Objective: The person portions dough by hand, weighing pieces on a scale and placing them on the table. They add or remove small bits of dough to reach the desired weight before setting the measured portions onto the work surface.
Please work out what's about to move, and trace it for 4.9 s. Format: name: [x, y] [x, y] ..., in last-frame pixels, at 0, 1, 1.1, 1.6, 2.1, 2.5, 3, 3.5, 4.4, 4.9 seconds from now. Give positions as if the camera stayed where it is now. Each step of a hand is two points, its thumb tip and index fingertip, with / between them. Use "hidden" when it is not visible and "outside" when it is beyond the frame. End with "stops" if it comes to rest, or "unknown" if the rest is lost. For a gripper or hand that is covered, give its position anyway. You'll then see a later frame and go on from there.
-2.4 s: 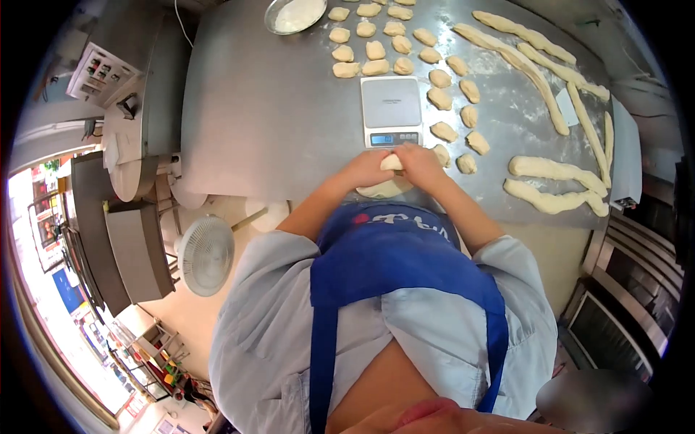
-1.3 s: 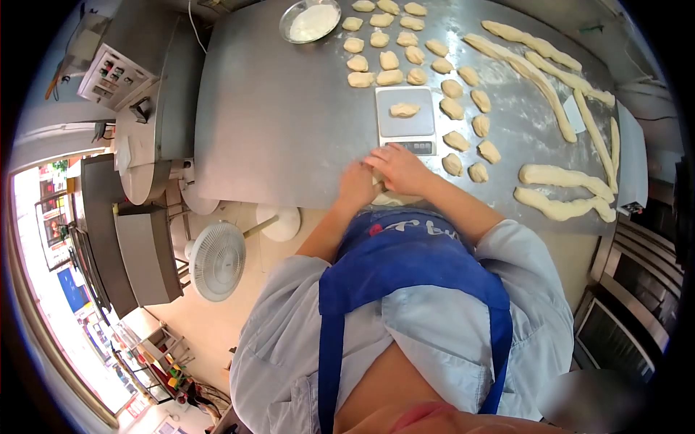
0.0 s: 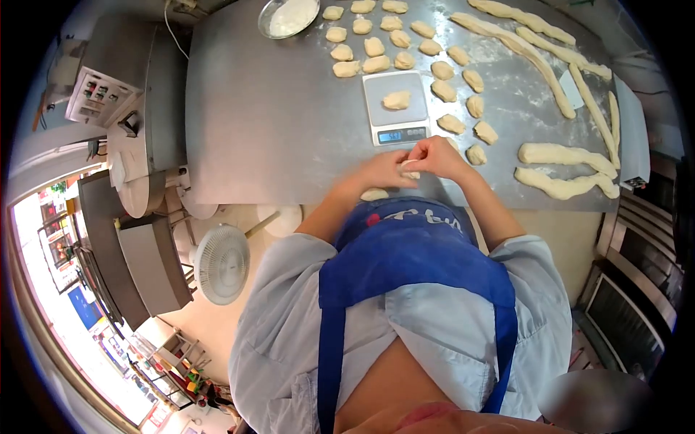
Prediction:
short dough strip: [391, 182] [385, 169] [382, 170] [379, 186] [370, 180] [384, 168] [382, 168] [388, 170] [390, 171] [392, 163]
dough portion: [396, 100] [396, 100] [396, 100] [396, 100] [396, 100] [395, 102] [450, 31] stops
dough portion: hidden hidden hidden hidden [392, 167] [399, 83] stops
left hand: [412, 187]/[411, 168] [395, 173]/[393, 155] [396, 166]/[390, 154] [409, 188]/[407, 180] [399, 178]/[395, 163] [388, 176]/[386, 159] [383, 175]/[380, 155] [404, 167]/[401, 157] [416, 173]/[413, 158] [409, 176]/[406, 152]
right hand: [409, 167]/[412, 161] [383, 115]/[379, 90] [398, 158]/[385, 135] [409, 173]/[409, 168] [390, 176]/[384, 164] [401, 111]/[395, 101] [454, 33]/[453, 25] [404, 166]/[397, 154] [411, 165]/[408, 161] [409, 87]/[417, 76]

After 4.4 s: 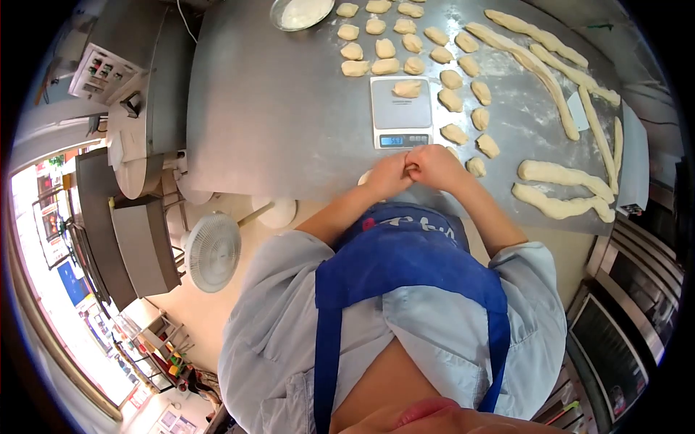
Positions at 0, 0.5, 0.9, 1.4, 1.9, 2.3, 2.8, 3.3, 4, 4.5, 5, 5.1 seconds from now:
short dough strip: [389, 176] [392, 162] [388, 163] [375, 189] [367, 185] [377, 161] [376, 151] [385, 169] [367, 175] [363, 167] [373, 171] [373, 171]
dough portion: [407, 89] [407, 89] [407, 89] [407, 89] [407, 89] [402, 87] [431, 8] [434, 15] stops
dough portion: hidden hidden hidden hidden [384, 178] [401, 107] [401, 107] [401, 107] [401, 107] [401, 91] [408, 92] [408, 92]
dough portion: hidden hidden hidden hidden hidden hidden hidden hidden hidden hidden [396, 110] [388, 136]
left hand: [414, 180]/[413, 164] [407, 182]/[407, 158] [393, 174]/[389, 159] [399, 192]/[397, 179] [387, 186]/[379, 178] [382, 176]/[376, 159] [379, 173]/[375, 157] [400, 176]/[396, 168] [399, 190]/[391, 183] [410, 180]/[398, 155] [393, 153]/[385, 131] [392, 146]/[382, 122]
right hand: [410, 172]/[408, 168] [417, 93]/[425, 83] [400, 117]/[411, 98] [403, 179]/[399, 172] [385, 192]/[388, 182] [404, 86]/[404, 82] [433, 11]/[433, 4] [402, 171]/[394, 150] [406, 177]/[410, 178] [388, 99]/[394, 81] [401, 120]/[398, 116] [390, 145]/[388, 142]

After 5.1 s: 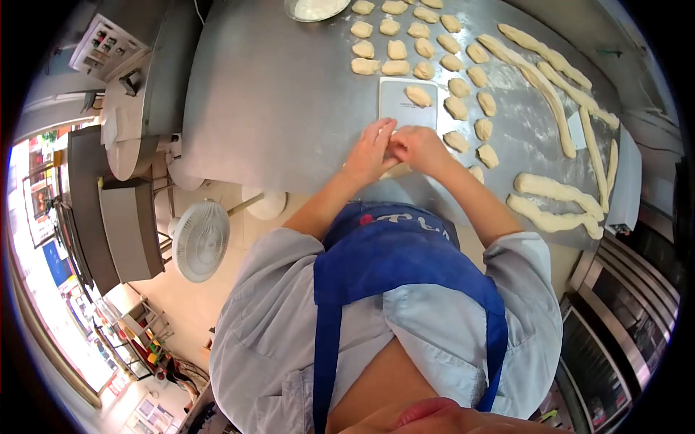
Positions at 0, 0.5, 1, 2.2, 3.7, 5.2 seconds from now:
short dough strip: [391, 170] [391, 170] [378, 171] [381, 155] [375, 177] [386, 185]
dough portion: [418, 95] [418, 95] [418, 95] outside hidden hidden
dough portion: [393, 138] [373, 139] [355, 141] stops
dough portion: hidden hidden hidden hidden [393, 189] [412, 114]
left hand: [398, 147]/[391, 123] [387, 160]/[376, 138] [390, 181]/[389, 164] [386, 181]/[389, 163] [389, 191]/[385, 180] [394, 197]/[398, 185]
right hand: [396, 147]/[395, 144] [399, 167]/[402, 163] [408, 163]/[410, 161] outside [393, 198]/[394, 191] [407, 186]/[408, 179]

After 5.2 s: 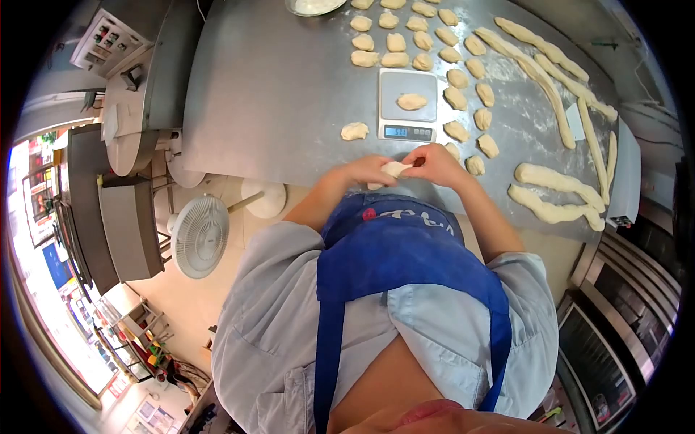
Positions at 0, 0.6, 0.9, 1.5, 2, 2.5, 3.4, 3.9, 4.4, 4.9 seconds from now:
short dough strip: [388, 171] [393, 168] [389, 163] [387, 169] [373, 168] [389, 164] [389, 164] [389, 164] [387, 164] [390, 171]
dough portion: [354, 131] [354, 131] [354, 131] [354, 131] [354, 131] [354, 131] [354, 134] [397, 89] [404, 88] [404, 88]
dough portion: [412, 102] [412, 102] [412, 102] [412, 102] [412, 102] [410, 103] [509, 134] stops
dough portion: hidden hidden hidden hidden [386, 187] [426, 91] [424, 94] [419, 92] [513, 104] [516, 108]
left hand: [395, 186]/[399, 174] [405, 181]/[401, 159] [389, 172]/[388, 155] [398, 181]/[393, 179] [389, 175]/[381, 168] [370, 148]/[364, 125] [356, 143]/[350, 127] [404, 100]/[396, 89] [383, 179]/[382, 155] [399, 172]/[398, 177]
right hand: [408, 173]/[409, 167] [412, 124]/[412, 127] [434, 95]/[438, 93] [403, 170]/[399, 157] [394, 186]/[392, 181] [417, 116]/[418, 108] [403, 150]/[405, 147] [421, 102]/[423, 84] [511, 104]/[521, 99] [399, 176]/[388, 154]

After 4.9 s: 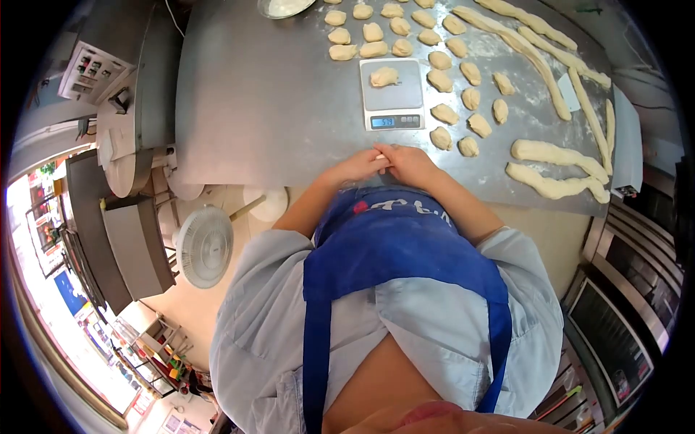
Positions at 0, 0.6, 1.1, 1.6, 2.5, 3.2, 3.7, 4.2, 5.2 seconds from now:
short dough strip: [380, 162] [385, 157] [383, 85] [399, 85] [406, 86] [399, 151] [402, 137] [385, 89] [385, 89]
dough portion: [384, 77] [384, 77] [450, 57] [489, 63] stops
small dough scrap: hidden hidden hidden hidden hidden hidden hidden [428, 116] [403, 161]
left hand: [389, 162]/[390, 167] [396, 174]/[394, 149] [391, 94]/[383, 75] [368, 123]/[360, 100] [411, 98]/[399, 81] [395, 156]/[404, 136] [399, 135]/[393, 133] [417, 126]/[423, 118] [402, 171]/[401, 162]
right hand: [389, 166]/[376, 145] [379, 131]/[382, 130] [457, 60]/[459, 50] [464, 82]/[469, 71] [427, 146]/[431, 129] [403, 162]/[400, 154] [411, 139]/[413, 138] [423, 124]/[435, 97] [405, 164]/[404, 159]

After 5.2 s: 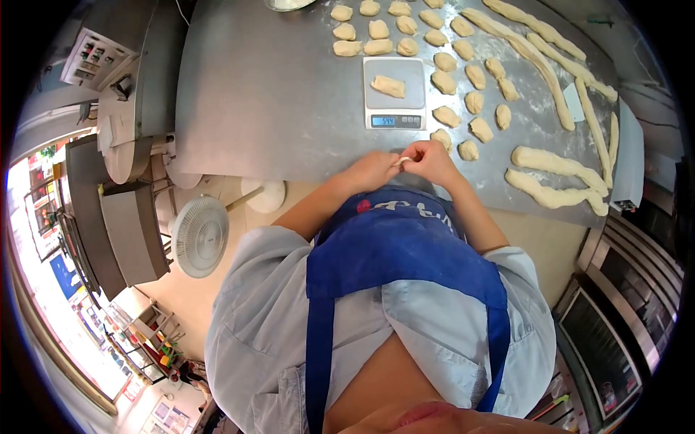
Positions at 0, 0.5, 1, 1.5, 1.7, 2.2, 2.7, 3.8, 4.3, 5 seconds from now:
short dough strip: [388, 86] [388, 86] [388, 86] [388, 86] [388, 86] [388, 86] [434, 20] outside stops
small dough scrap: [401, 162] [366, 152] [386, 149] [384, 163] [383, 163] [379, 136] [391, 89] stops
long dough rope: [531, 54] [531, 54] [531, 54] [531, 54] [531, 54] [531, 54] [531, 54] [525, 52] [520, 77] [489, 89]
left hand: [400, 171]/[399, 162] [370, 156]/[368, 148] [381, 156]/[382, 133] [388, 173]/[388, 151] [391, 173]/[391, 159] [378, 143]/[377, 136] [385, 93]/[383, 81] [490, 69]/[484, 70] [518, 82]/[517, 88] [418, 100]/[430, 105]
right hand: [403, 165]/[402, 159] [402, 96]/[407, 88] [395, 123]/[398, 120] [388, 165]/[390, 162] [388, 163]/[390, 160] [386, 126]/[389, 120] [431, 25]/[440, 17] [559, 104]/[563, 105] [494, 26]/[496, 13] [554, 83]/[554, 65]

